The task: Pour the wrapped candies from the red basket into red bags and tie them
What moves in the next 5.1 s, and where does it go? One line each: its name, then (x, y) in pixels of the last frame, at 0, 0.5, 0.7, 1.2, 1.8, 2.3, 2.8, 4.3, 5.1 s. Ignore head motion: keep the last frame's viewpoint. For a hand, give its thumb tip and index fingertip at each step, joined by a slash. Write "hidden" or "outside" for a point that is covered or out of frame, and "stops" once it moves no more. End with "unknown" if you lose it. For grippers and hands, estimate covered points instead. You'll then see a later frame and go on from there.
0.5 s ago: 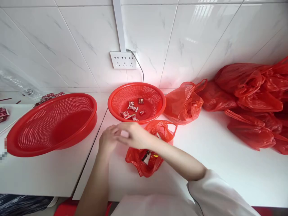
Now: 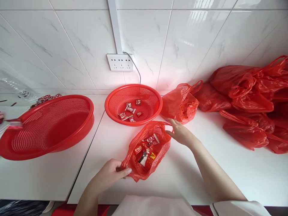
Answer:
red plastic bag: (148, 150) (156, 141) (163, 137) (144, 132) (147, 137) (146, 136) (142, 132) (153, 144) outside
left hand: (132, 167)/(128, 176) (100, 122)/(102, 120) (143, 125)/(138, 97) (142, 111)/(146, 119) (145, 127)/(149, 127) (138, 117)/(150, 110) (130, 105)/(125, 116) (127, 116)/(128, 119) (136, 122)/(133, 127)
right hand: (167, 130)/(165, 121) (204, 101)/(209, 95) (180, 108)/(180, 104) (153, 117)/(149, 113) (159, 120)/(157, 117) (153, 114)/(150, 112) (163, 101)/(164, 116) (153, 140)/(151, 133) (215, 123)/(212, 121)

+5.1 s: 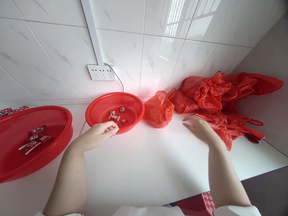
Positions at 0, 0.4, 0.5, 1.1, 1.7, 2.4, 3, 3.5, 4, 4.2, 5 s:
red bag of spare bags: (158, 110) (157, 109) (158, 109) (154, 118) (144, 134) (145, 135) (144, 132) (153, 131) (168, 113) (166, 113) (163, 117)
red plastic bag: hidden hidden hidden hidden hidden (130, 106) (127, 123) (116, 115) (95, 116) (101, 107) (120, 154)
left hand: (117, 129)/(116, 135) (111, 127)/(108, 133) (111, 127)/(109, 133) (133, 129)/(133, 116) (103, 109)/(104, 118) (133, 124)/(133, 130) (119, 117)/(124, 115) (107, 112)/(110, 111) (84, 106)/(81, 109) (101, 112)/(88, 95) (124, 157)/(118, 143)
right hand: (186, 123)/(184, 122) (165, 113)/(162, 109) (164, 114)/(163, 110) (151, 114)/(151, 111) unknown

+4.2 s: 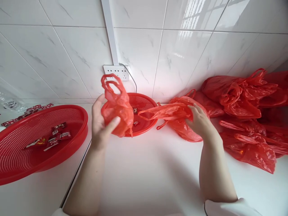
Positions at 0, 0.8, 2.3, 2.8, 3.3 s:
red bag of spare bags: (185, 118) (187, 125) stops
red plastic bag: (117, 110) (134, 167) (124, 161) (131, 157) (134, 154)
left hand: (118, 115)/(105, 96) (139, 165)/(131, 147) (126, 178)/(137, 177) (128, 160)/(126, 159) (117, 159)/(118, 152)
right hand: (186, 119)/(187, 106) (156, 165)/(151, 166) (145, 163)/(157, 163) (158, 139)/(162, 145) (148, 155)/(149, 159)

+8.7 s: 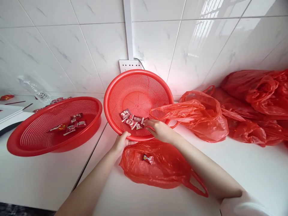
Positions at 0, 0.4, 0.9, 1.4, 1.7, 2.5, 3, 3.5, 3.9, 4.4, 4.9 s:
red plastic basket: (138, 105) (139, 105) (138, 105) (145, 106) (141, 106) (141, 104) (142, 104) (141, 105) (142, 105) (145, 104) (141, 105)
dark red and white wrapped candy: hidden (143, 132) (147, 147) (152, 157) (152, 157) (152, 157) (152, 157) (152, 157) (152, 157) hidden hidden
red candy packet with white ends: hidden (136, 127) (136, 127) (140, 130) (143, 126) (146, 132) (154, 163) stops
red candy packet with gold ends: hidden hidden hidden hidden hidden hidden (147, 130) (145, 131) (145, 131) (140, 159) (140, 159)
red and white wrapped candy: hidden (144, 121) (144, 121) (144, 121) (144, 121) (144, 121) (144, 121) (144, 121) (144, 121) (147, 124) (148, 129)
right hand: (147, 128)/(143, 127) (145, 145)/(139, 134) (154, 148)/(147, 144) (140, 143)/(137, 124) (144, 132)/(139, 129) (145, 137)/(145, 137) (145, 133)/(143, 134) (146, 130)/(146, 132) (146, 131)/(147, 132) (144, 132)/(143, 121) (148, 128)/(145, 128)

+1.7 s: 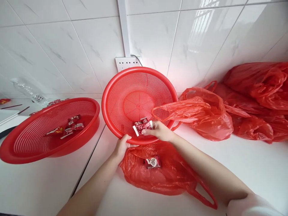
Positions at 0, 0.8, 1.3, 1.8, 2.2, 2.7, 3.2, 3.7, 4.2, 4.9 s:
red plastic basket: (140, 106) (140, 104) (141, 103) (140, 105) (140, 104) (144, 104) (139, 104) (141, 104) (148, 103) (139, 108)
red candy packet with white ends: (143, 127) (145, 133) (156, 168) stops
red candy packet with gold ends: hidden hidden (146, 130) (145, 131) (145, 131) (141, 161) stops
red and white wrapped candy: (144, 121) (144, 121) (144, 121) (144, 121) (144, 121) (146, 124) (148, 130) (155, 147) (164, 160) (164, 160)
dark red wrapped candy: (137, 123) (137, 123) (137, 123) (137, 123) (137, 123) (137, 123) (137, 123) (137, 123) (140, 128) (152, 135)
right hand: (144, 133)/(138, 130) (145, 139)/(145, 138) (145, 134)/(143, 135) (146, 131)/(145, 133) (146, 132)/(147, 133) (144, 133)/(143, 121) (147, 129)/(144, 129) (153, 146)/(152, 143) (141, 142)/(138, 126) (153, 143)/(148, 136)

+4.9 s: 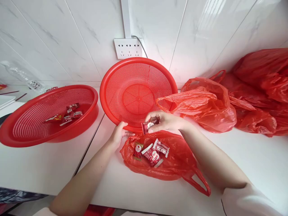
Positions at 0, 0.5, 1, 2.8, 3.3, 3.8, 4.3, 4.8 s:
red plastic basket: (50, 116) (50, 116) (47, 117) (135, 96) stops
red plastic basket: (138, 96) (128, 85) (143, 30) (1, 135) stops
red plastic bag: (160, 157) (160, 157) (160, 157) (160, 157) (158, 158) (151, 143) (143, 129) (140, 117)
dark red wrapped candy: (151, 125) (150, 168) (150, 168) (150, 168) (150, 168) (150, 168) hidden hidden
left hand: (129, 123)/(133, 126) (121, 120)/(128, 119) (100, 116)/(80, 109) unknown
right hand: (150, 132)/(146, 125) (165, 119)/(155, 104) (174, 91)/(182, 84) (69, 146)/(62, 119) (165, 166)/(165, 174) (178, 146)/(175, 126) (186, 121)/(180, 97) (235, 61)/(224, 69)

